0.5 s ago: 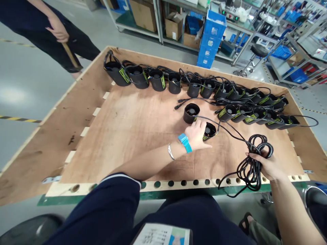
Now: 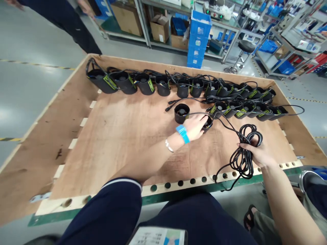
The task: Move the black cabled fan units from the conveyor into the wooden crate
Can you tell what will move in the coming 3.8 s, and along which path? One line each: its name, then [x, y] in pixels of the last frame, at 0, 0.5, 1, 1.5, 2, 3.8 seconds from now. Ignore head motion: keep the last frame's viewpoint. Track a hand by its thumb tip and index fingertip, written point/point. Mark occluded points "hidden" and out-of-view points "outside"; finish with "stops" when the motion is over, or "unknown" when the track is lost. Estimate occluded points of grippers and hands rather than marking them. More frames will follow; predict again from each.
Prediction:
black cylindrical fan unit: [181, 113] [179, 122] [179, 126] [179, 126] [183, 129] [193, 112]
black cylindrical fan unit: [206, 123] [199, 124] [200, 123] [200, 115] [199, 112] hidden
coiled black cable bundle: [245, 151] [268, 131] [261, 121] [251, 117] [245, 116] [225, 111]
left hand: [203, 131]/[208, 118] [184, 123]/[182, 115] [203, 132]/[197, 114] [200, 117]/[197, 105] [191, 131]/[188, 115] unknown
right hand: [240, 145]/[245, 143] [251, 126]/[258, 121] [245, 121]/[251, 117] [239, 114]/[248, 109] [234, 112]/[242, 108] [221, 121]/[227, 104]

